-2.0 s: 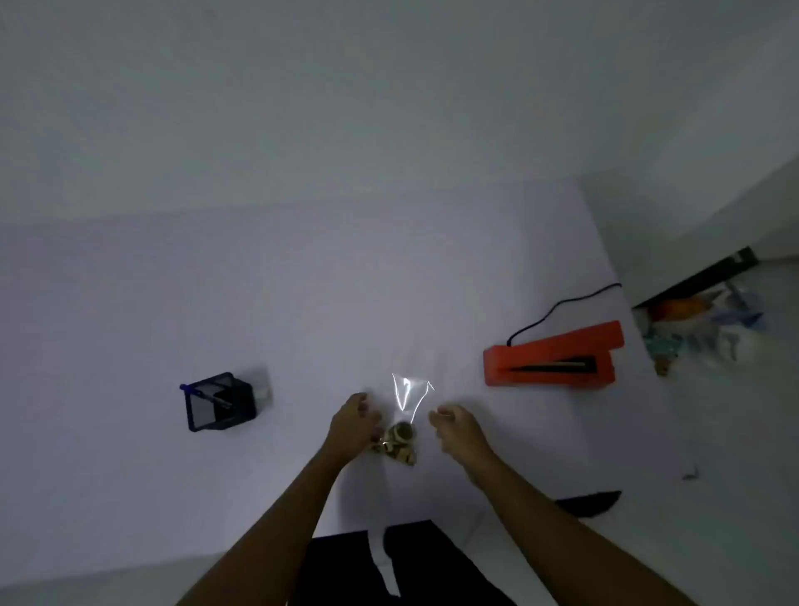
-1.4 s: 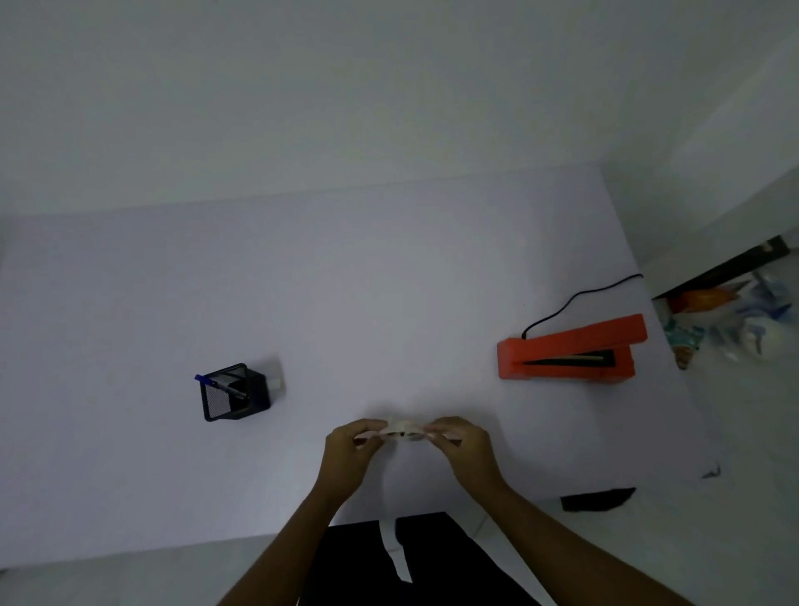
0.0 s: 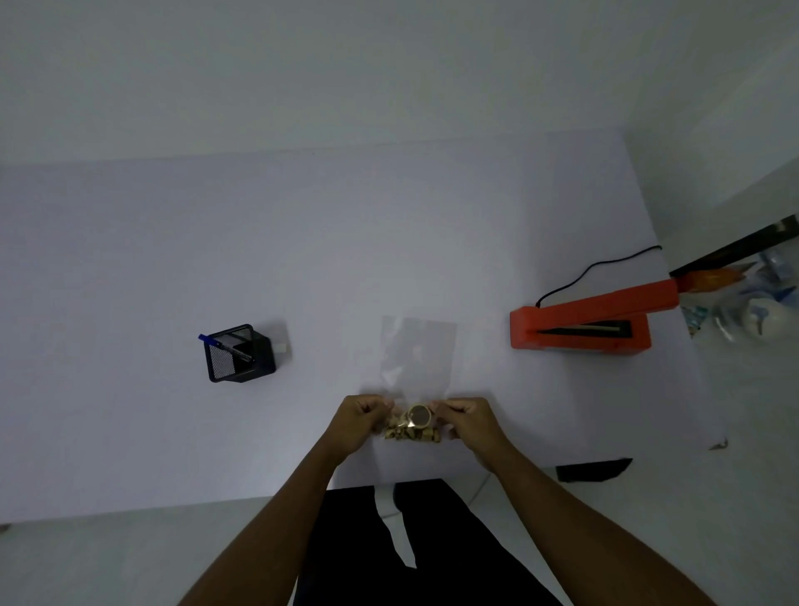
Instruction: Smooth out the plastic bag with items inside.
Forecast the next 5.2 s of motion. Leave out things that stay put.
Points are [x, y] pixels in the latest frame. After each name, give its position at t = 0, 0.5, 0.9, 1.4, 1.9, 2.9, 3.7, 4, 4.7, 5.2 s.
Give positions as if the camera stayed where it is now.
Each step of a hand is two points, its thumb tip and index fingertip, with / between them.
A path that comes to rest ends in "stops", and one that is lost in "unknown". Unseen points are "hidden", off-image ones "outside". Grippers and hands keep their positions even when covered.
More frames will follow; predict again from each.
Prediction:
clear plastic bag with brass fittings: [416, 397] [419, 397] [424, 388] [413, 382] [418, 377] [413, 377] [424, 376] [414, 375] [408, 374] [436, 400]
left hand: [390, 402]/[395, 418] [391, 401]/[390, 394] [434, 421]/[415, 409] [464, 443]/[429, 399] [463, 446]/[429, 403] [463, 443]/[434, 404] [464, 443]/[436, 402] [456, 454]/[429, 406] [449, 445]/[429, 405] [439, 369]/[422, 353]
right hand: [433, 405]/[428, 409] [422, 402]/[426, 411] [456, 385]/[450, 403] [432, 356]/[419, 368] [449, 295]/[435, 304] [433, 289]/[421, 300] [447, 317]/[436, 324] [468, 320]/[463, 321] [417, 373]/[433, 363] [468, 385]/[469, 380]

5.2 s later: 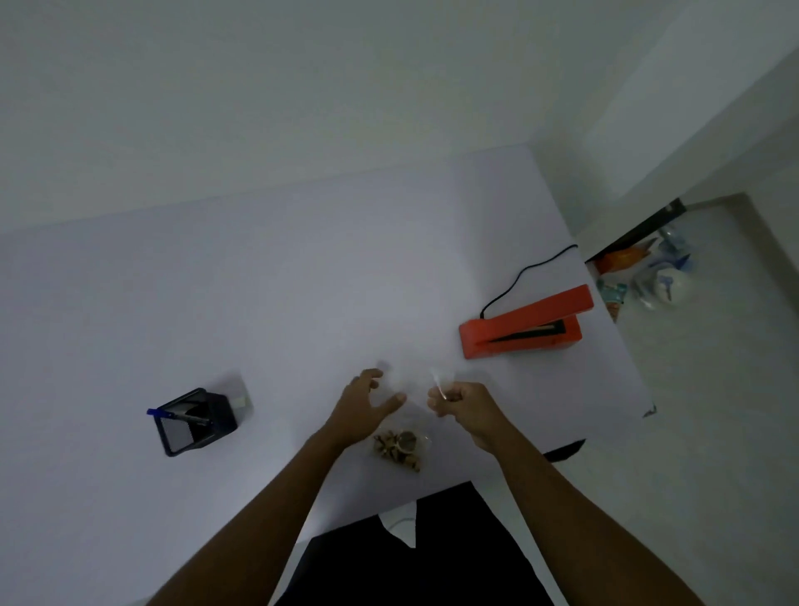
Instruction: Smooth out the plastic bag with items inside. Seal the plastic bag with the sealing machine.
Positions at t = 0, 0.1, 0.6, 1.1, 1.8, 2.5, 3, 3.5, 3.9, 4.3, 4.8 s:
clear plastic bag with brass fittings: [404, 425] [422, 420] [548, 394] [548, 386] [554, 386] [543, 388] stops
left hand: [403, 396]/[384, 381] [420, 390]/[414, 390] [530, 368]/[530, 382] [525, 355]/[528, 364] [523, 356]/[524, 362] [523, 354]/[525, 360] [525, 353]/[526, 358] [526, 351]/[531, 355] [526, 350]/[529, 356] stops
right hand: [432, 405]/[432, 399] [445, 401]/[446, 395] [561, 354]/[558, 368] [562, 352]/[556, 360] [589, 313]/[591, 339] [597, 299]/[600, 303] [593, 305]/[597, 311] [585, 313]/[585, 320] [582, 316]/[580, 324] stops

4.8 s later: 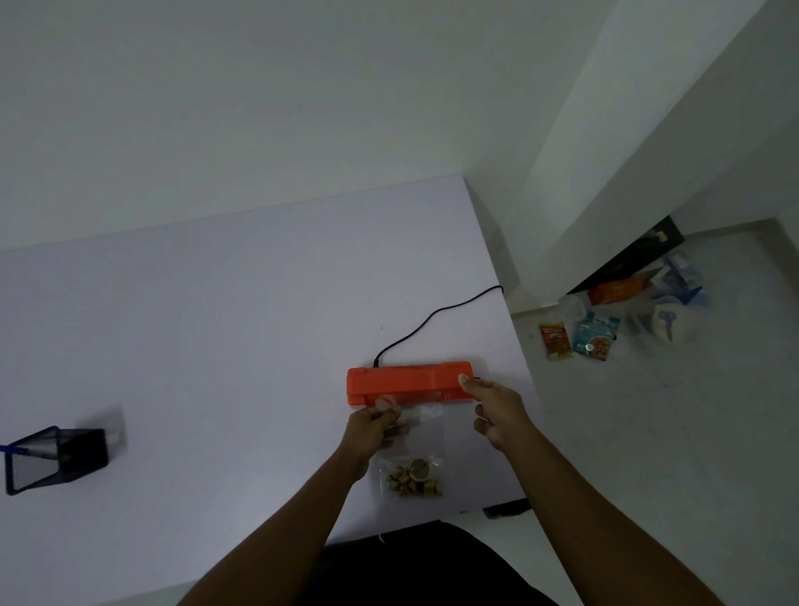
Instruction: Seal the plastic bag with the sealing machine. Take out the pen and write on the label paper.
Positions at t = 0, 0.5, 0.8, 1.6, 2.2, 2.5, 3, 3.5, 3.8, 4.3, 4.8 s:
clear plastic bag with brass fittings: [413, 452] [413, 452] [412, 452] [408, 471] [413, 455] [407, 449] [404, 437] [278, 461] [216, 441] [209, 436] [150, 453]
left hand: [398, 409]/[404, 413] [399, 408]/[404, 413] [399, 409]/[404, 414] [395, 415]/[402, 419] [389, 412]/[401, 413] [397, 399]/[410, 399] [378, 409]/[392, 417] [248, 442]/[266, 445] [181, 415]/[188, 399] [180, 461]/[188, 441] outside
right hand: [459, 378]/[465, 383] [459, 378]/[464, 384] [457, 379]/[464, 380] [357, 382]/[380, 361] [469, 382]/[461, 365] [461, 405]/[458, 380] [445, 439]/[432, 427] [316, 463]/[314, 456] [255, 442]/[251, 441] [248, 444]/[274, 416] [41, 457]/[35, 454]

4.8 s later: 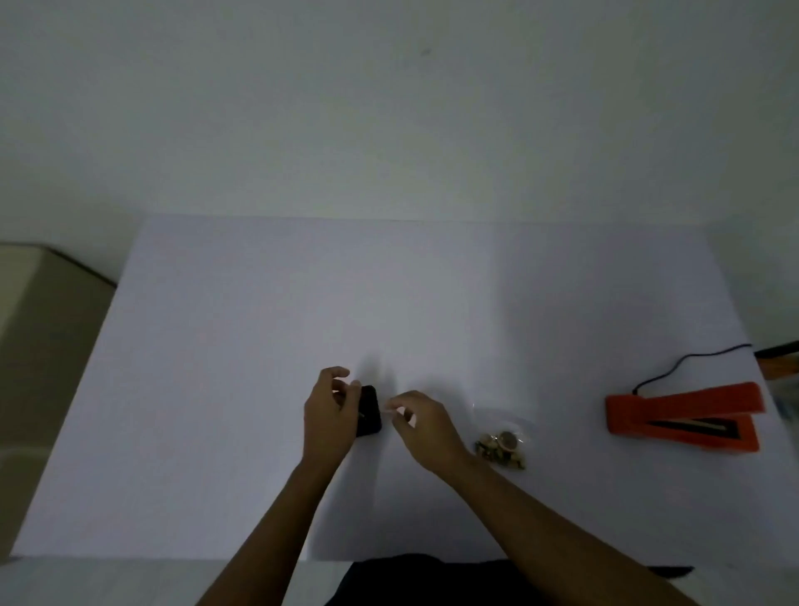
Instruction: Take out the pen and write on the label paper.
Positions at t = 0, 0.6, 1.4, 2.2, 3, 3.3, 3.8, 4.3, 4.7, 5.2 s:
blue marker pen: [348, 398] [347, 392] [431, 392] [504, 352] [441, 413] [440, 418] [443, 414] [431, 412] [429, 409] [414, 408]
small blue pen cap: hidden hidden [395, 414] [331, 437] [320, 429] stops
left hand: [355, 382]/[350, 376] [329, 425]/[333, 436] [373, 392]/[375, 401] [340, 433]/[345, 439] [320, 429]/[320, 429] [339, 435]/[331, 425] [386, 417]/[387, 394] [382, 426]/[383, 413] [380, 417]/[380, 416] [397, 414]/[394, 402]
right hand: [395, 412]/[386, 408] [364, 406]/[344, 402] [425, 366]/[416, 400] [492, 338]/[491, 354] [427, 398]/[426, 423] [426, 404]/[424, 429] [431, 402]/[425, 423] [420, 403]/[414, 422] [421, 392]/[411, 410] [401, 416]/[404, 418]

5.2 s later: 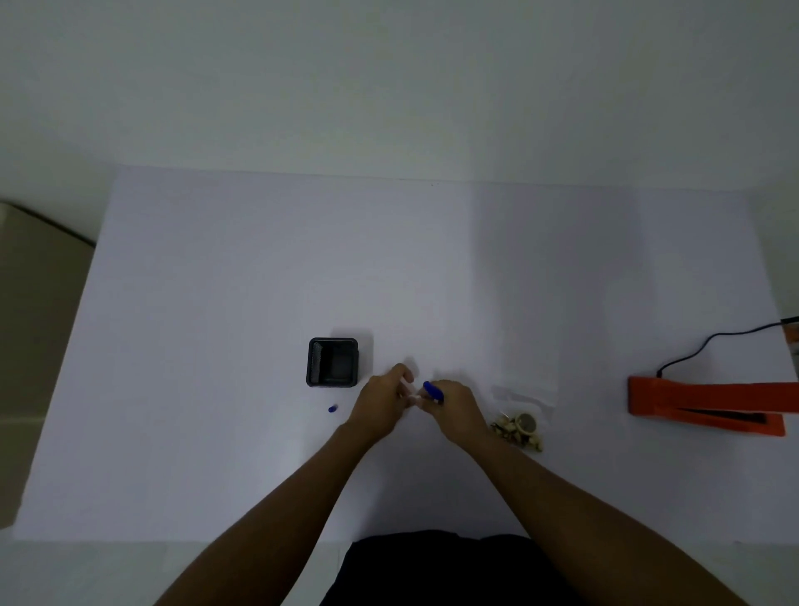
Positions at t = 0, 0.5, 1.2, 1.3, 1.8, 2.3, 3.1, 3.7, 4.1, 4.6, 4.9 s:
blue marker pen: [431, 392] [444, 390] [447, 391] [447, 389] [435, 379] [427, 402] stops
left hand: [412, 397]/[409, 384] [413, 400]/[409, 401] [406, 405]/[407, 413] [407, 405]/[406, 412] [403, 393]/[405, 409] [401, 400]/[402, 401] stops
right hand: [417, 400]/[420, 402] [423, 400]/[425, 398] [429, 398]/[429, 399] [431, 391]/[432, 395] [415, 363]/[409, 372] [407, 388]/[406, 394] [417, 385]/[418, 404] stops

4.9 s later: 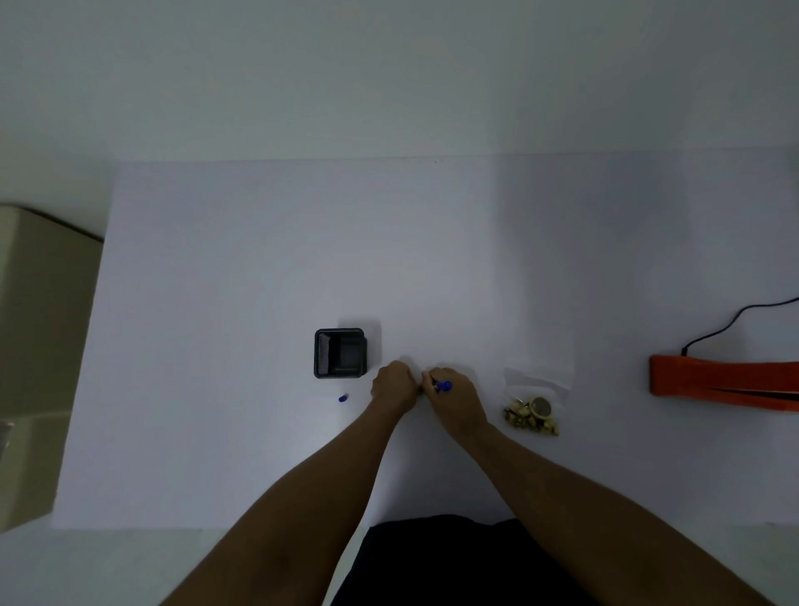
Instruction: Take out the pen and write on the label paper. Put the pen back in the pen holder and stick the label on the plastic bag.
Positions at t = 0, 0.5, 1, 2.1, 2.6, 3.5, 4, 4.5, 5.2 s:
small blue pen cap: [343, 397] [343, 397] [343, 397] [343, 397] [343, 397] [343, 397] [343, 397] [343, 397] [364, 387]
left hand: [421, 387]/[410, 388] [422, 387]/[410, 388] [424, 389]/[410, 390] [423, 387]/[410, 389] [422, 390]/[410, 390] [421, 387]/[411, 390] [423, 389]/[411, 390] [395, 387]/[388, 398] [348, 396]/[366, 391]
right hand: [429, 376]/[428, 393] [432, 376]/[432, 393] [438, 377]/[442, 394] [430, 378]/[431, 396] [436, 377]/[441, 394] [432, 378]/[434, 396] [437, 374]/[445, 395] [427, 381]/[436, 393] [419, 353]/[389, 373]

